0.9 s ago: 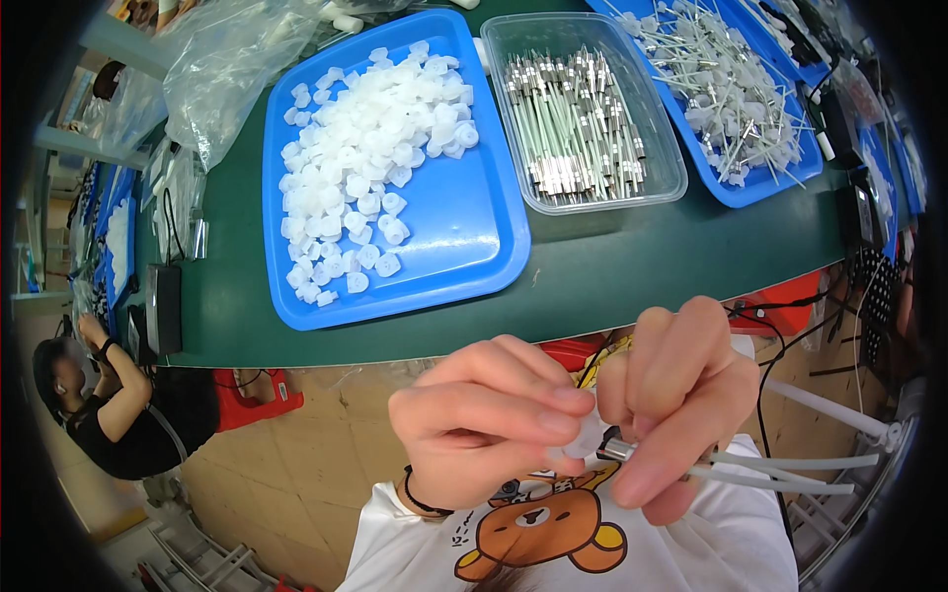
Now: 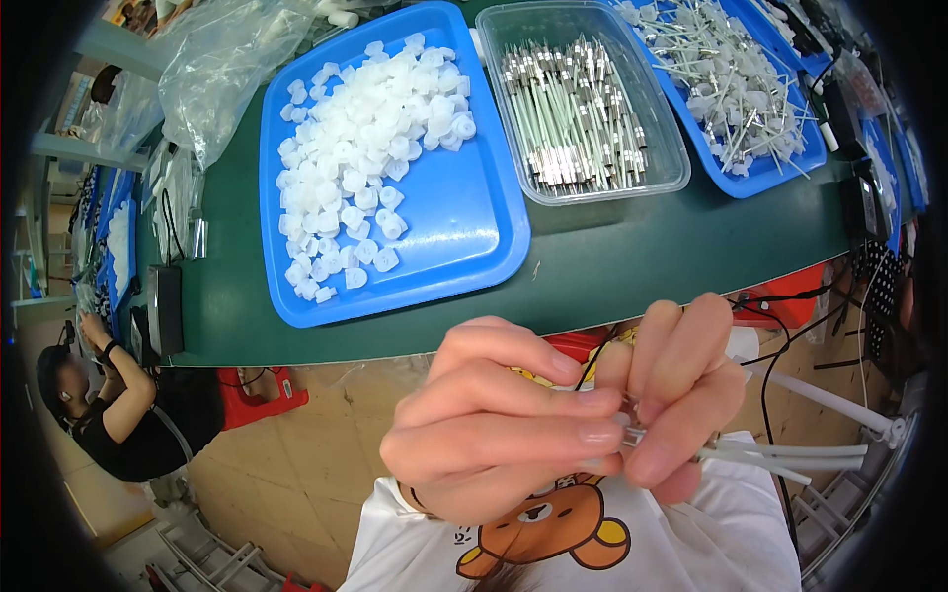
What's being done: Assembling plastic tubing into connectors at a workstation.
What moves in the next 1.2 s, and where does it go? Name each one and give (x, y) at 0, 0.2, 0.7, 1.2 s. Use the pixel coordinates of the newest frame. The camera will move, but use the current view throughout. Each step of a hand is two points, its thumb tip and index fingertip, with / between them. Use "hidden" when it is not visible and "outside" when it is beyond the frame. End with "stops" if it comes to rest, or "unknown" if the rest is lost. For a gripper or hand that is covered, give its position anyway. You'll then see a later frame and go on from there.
translucent white plastic connector: (616, 431) (613, 423) (600, 418) (605, 376)
bunch of pale green metal-tipped tubes: (741, 454) (734, 439) (720, 356) (658, 288)
left hand: (616, 450)/(598, 421) (609, 442)/(595, 414) (603, 418)/(584, 381) (576, 386)/(570, 354)
right hand: (637, 513)/(605, 476) (627, 495)/(599, 460) (650, 396)/(594, 393) (644, 314)/(578, 308)

